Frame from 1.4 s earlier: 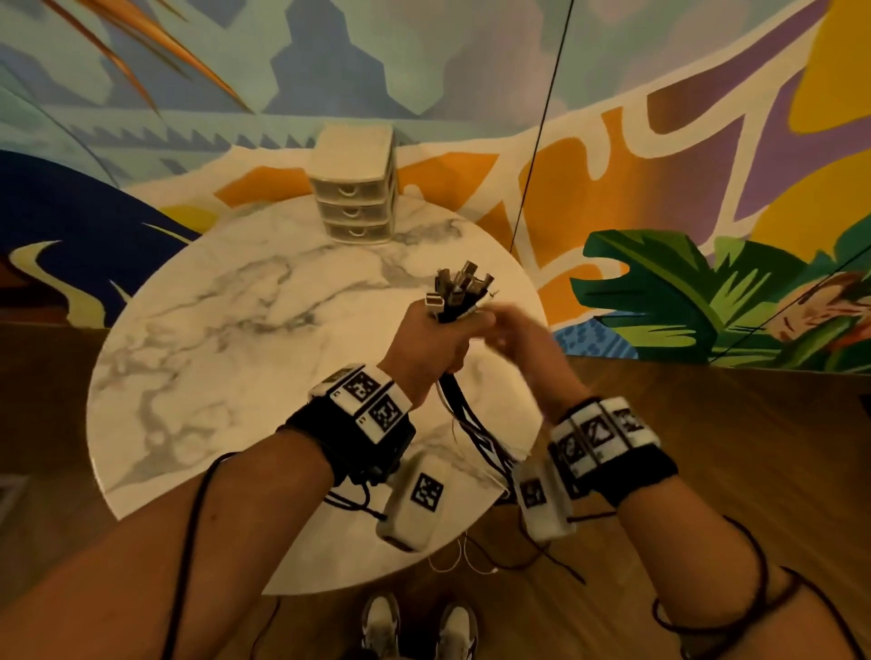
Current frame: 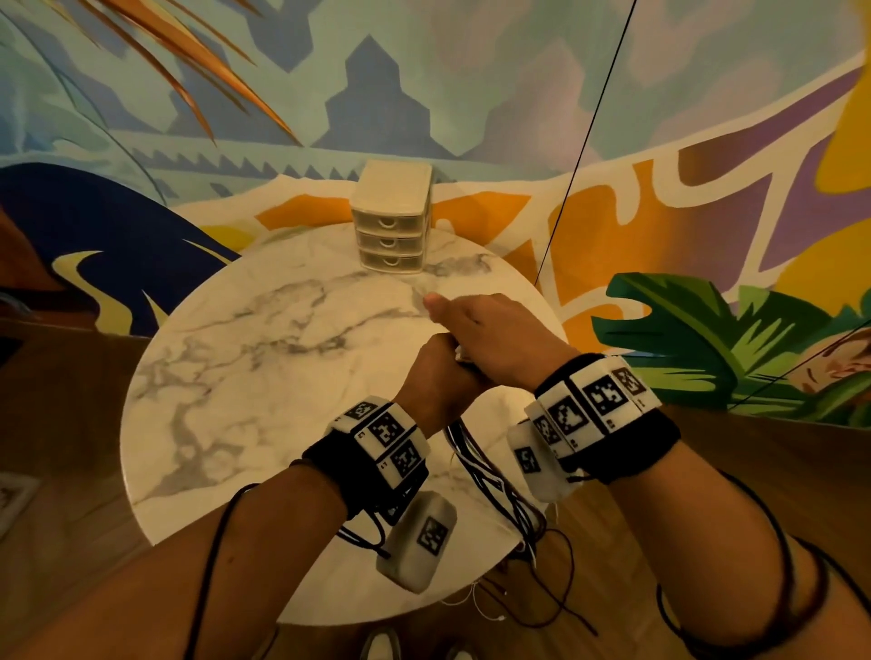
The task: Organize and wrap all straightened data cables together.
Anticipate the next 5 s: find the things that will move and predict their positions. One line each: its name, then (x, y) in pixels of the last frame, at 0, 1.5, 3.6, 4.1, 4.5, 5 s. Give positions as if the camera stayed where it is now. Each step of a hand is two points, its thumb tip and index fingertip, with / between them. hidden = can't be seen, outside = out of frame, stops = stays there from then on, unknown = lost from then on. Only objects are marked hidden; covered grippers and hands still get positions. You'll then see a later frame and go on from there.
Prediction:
bundle of black and white data cables: (476, 459) (461, 478) (402, 348) (423, 369) (449, 360) (443, 347)
left hand: (502, 358)/(491, 354) (501, 371)/(486, 338) (395, 251)/(373, 289) (395, 409)/(399, 400) unknown
right hand: (427, 292)/(443, 341) (415, 291)/(423, 336) (461, 383)/(475, 421) (453, 376)/(478, 415) (487, 333)/(500, 385) (474, 324)/(475, 397)

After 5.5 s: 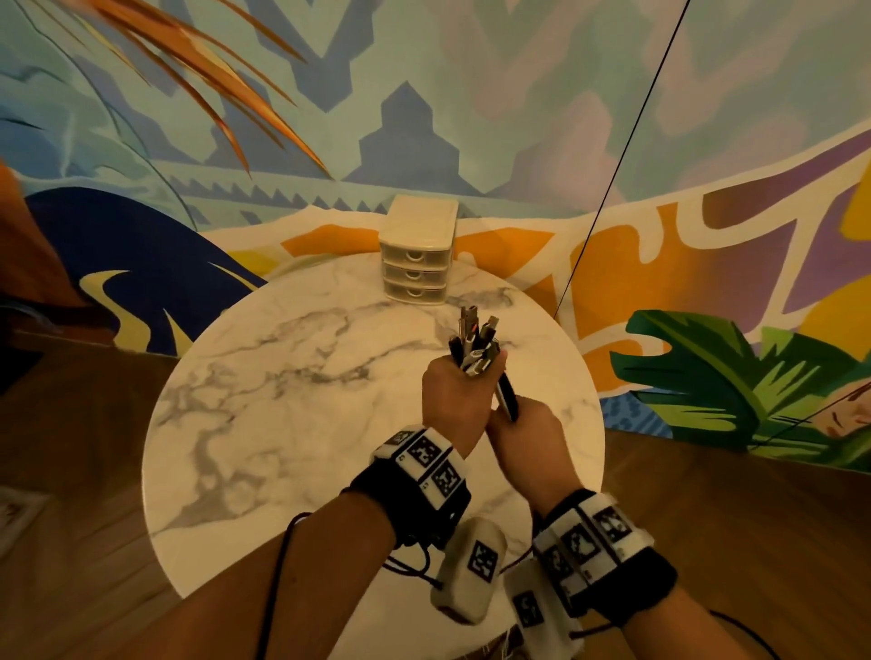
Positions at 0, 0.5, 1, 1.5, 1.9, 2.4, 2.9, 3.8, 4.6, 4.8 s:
bundle of black and white data cables: (478, 354) (474, 361) (493, 363) (492, 348) (500, 357) (466, 340) (449, 342) (451, 390) (423, 363) (441, 350)
left hand: (499, 349)/(495, 362) (511, 370)/(510, 385) (532, 373)/(534, 386) (525, 357)/(520, 357) (528, 376)/(517, 400) (499, 344)/(500, 357) (471, 300)/(464, 350) (457, 328)/(444, 373) (392, 298)/(396, 345) (419, 294)/(412, 350)
right hand: (484, 410)/(499, 433) (472, 419)/(509, 421) (485, 422)/(531, 418) (497, 409)/(499, 402) (514, 408)/(545, 407) (467, 423)/(493, 430) (446, 456)/(476, 471) (466, 481)/(478, 436) (455, 431)/(478, 457) (476, 416)/(505, 448)

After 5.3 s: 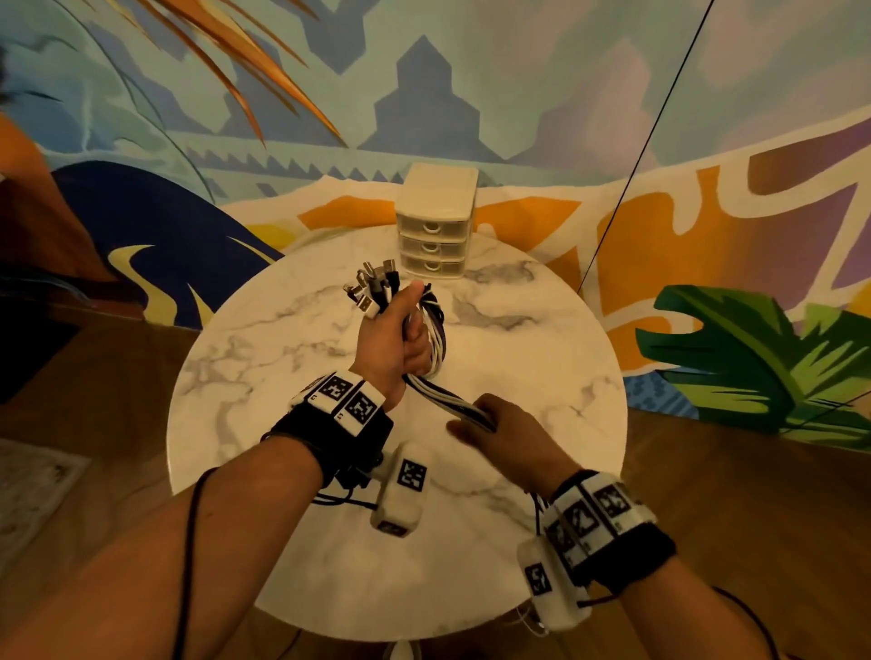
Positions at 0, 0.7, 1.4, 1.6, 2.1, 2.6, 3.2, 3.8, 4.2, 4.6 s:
bundle of black and white data cables: (425, 333) (427, 334) (502, 372) (504, 385) (481, 432) (477, 435) (456, 373) (432, 370) (421, 331) (421, 323)
left hand: (420, 285)/(406, 333) (415, 268)/(417, 309) (539, 382)/(475, 395) (522, 426)/(491, 435) (456, 480)/(455, 461) (450, 473)/(448, 457) (459, 408)/(454, 405) (419, 403)/(413, 394) (434, 350)/(421, 366) (437, 323)/(437, 354)
right hand: (448, 419)/(466, 429) (474, 407)/(472, 405) (475, 476)/(510, 466) (499, 459)/(523, 466) (505, 426)/(529, 430) (502, 426)/(526, 425) (491, 371)/(516, 375) (463, 361)/(483, 370) (439, 342)/(446, 355) (439, 354)/(446, 363)

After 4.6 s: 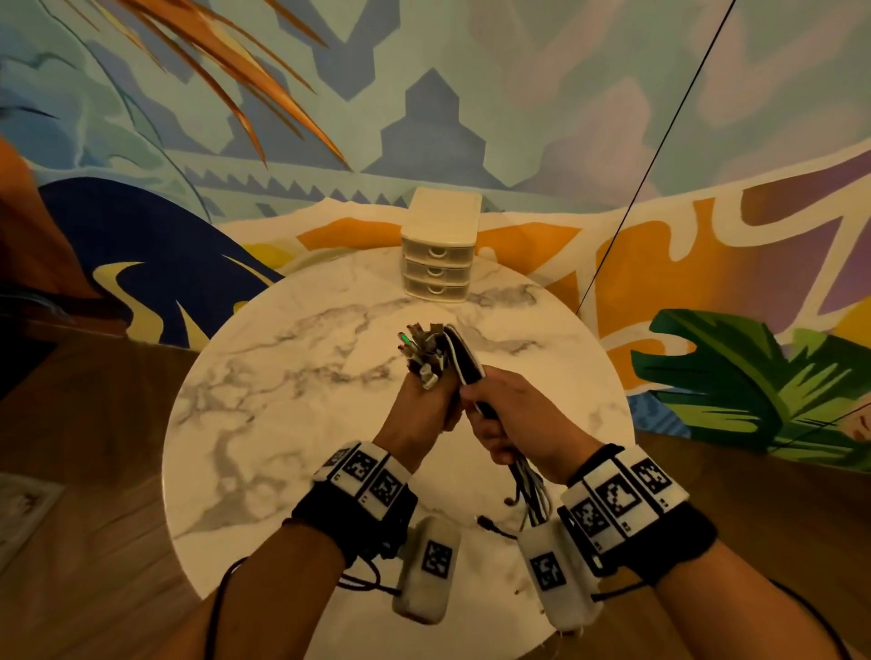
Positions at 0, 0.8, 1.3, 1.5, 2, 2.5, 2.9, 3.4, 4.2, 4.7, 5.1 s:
bundle of black and white data cables: (446, 358) (461, 359) (501, 395) (515, 403) (505, 362) (469, 324) (452, 363) (466, 369) (451, 337) (475, 402) (483, 399)
left hand: (460, 356)/(462, 389) (478, 341)/(459, 365) (534, 445)/(527, 430) (537, 451)/(521, 447) (530, 383)/(520, 394) (507, 337)/(499, 356) (485, 369)/(489, 358) (481, 362)/(480, 387) (455, 342)/(445, 348) (477, 435)/(483, 425) (466, 430)/(482, 420)
right hand: (466, 390)/(475, 400) (448, 450)/(449, 447) (503, 454)/(505, 452) (516, 416)/(536, 415) (528, 349)/(517, 382) (502, 343)/(486, 352) (493, 356)/(491, 387) (472, 356)/(473, 330) (447, 451)/(465, 397) (506, 414)/(529, 423) (510, 388)/(532, 409)

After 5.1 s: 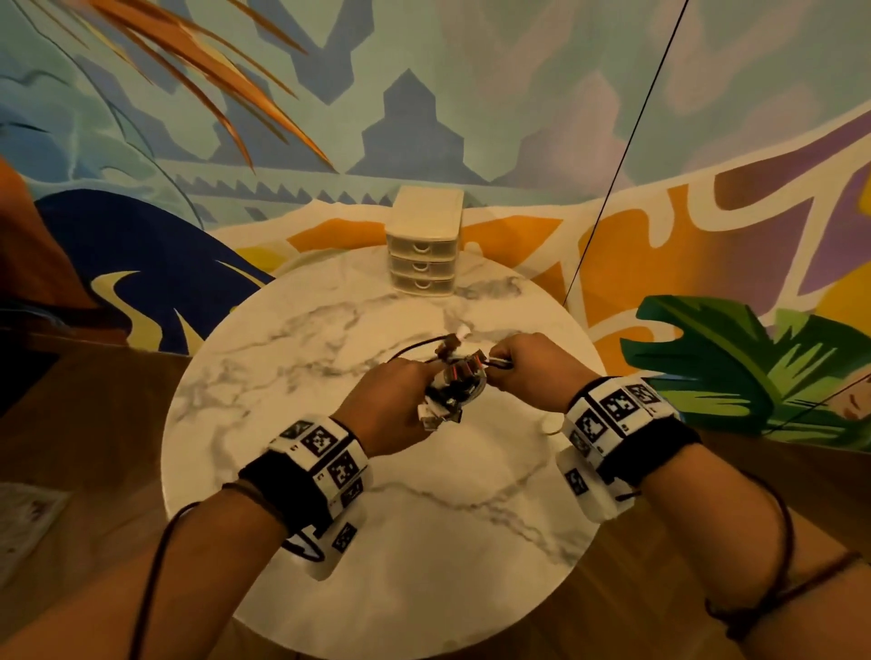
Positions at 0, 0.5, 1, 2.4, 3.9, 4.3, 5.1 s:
bundle of black and white data cables: (457, 378) (431, 330) (431, 321) (496, 466) (425, 356) (433, 347) (432, 374)
left hand: (441, 408)/(456, 397) (461, 337)/(455, 352) (456, 323)/(455, 333) (499, 517)/(518, 471) (443, 347)/(447, 376) (439, 324)/(445, 344) (429, 382)/(408, 382)
right hand: (485, 369)/(505, 386) (465, 323)/(468, 366) (423, 391)/(436, 420) (507, 355)/(513, 373) (451, 340)/(456, 382) (408, 407)/(414, 444) (499, 374)/(506, 392)

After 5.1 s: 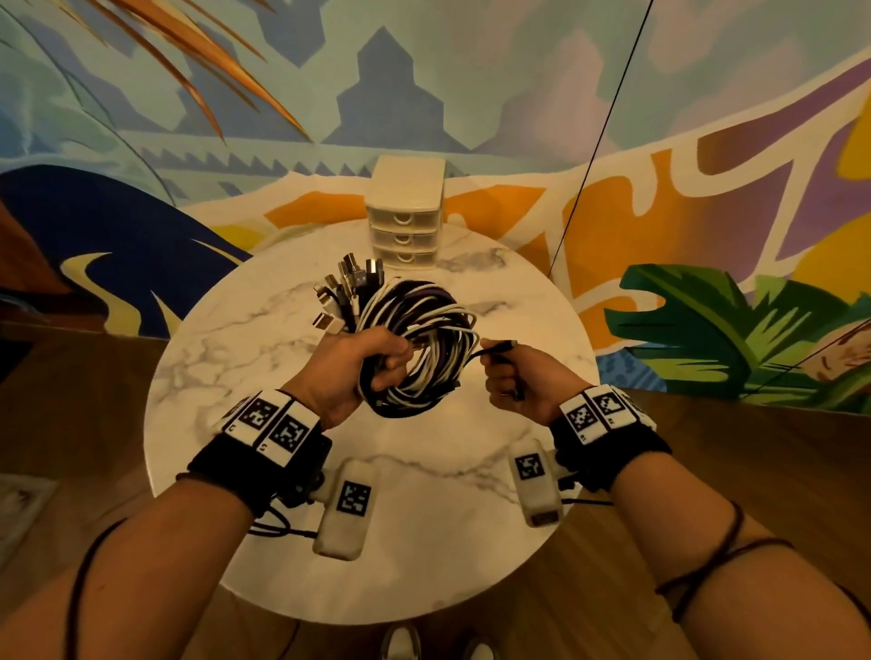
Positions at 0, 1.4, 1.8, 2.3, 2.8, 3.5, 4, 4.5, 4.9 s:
bundle of black and white data cables: (412, 343) (415, 338) (418, 342) (429, 351) (433, 357) stops
left hand: (409, 349)/(388, 349) (408, 327)/(403, 345) (412, 327)/(408, 348) (424, 336)/(442, 343) (423, 351)/(439, 344) (427, 345)/(445, 345) (425, 348)/(444, 342) (435, 348)/(439, 350) (423, 351)/(429, 347)
right hand: (481, 343)/(488, 360) (465, 279)/(412, 309) (450, 283)/(426, 319) (460, 294)/(431, 325) (460, 300)/(434, 332) (464, 301)/(424, 333) (457, 303)/(421, 339) (459, 301)/(426, 338) (456, 303)/(418, 346)

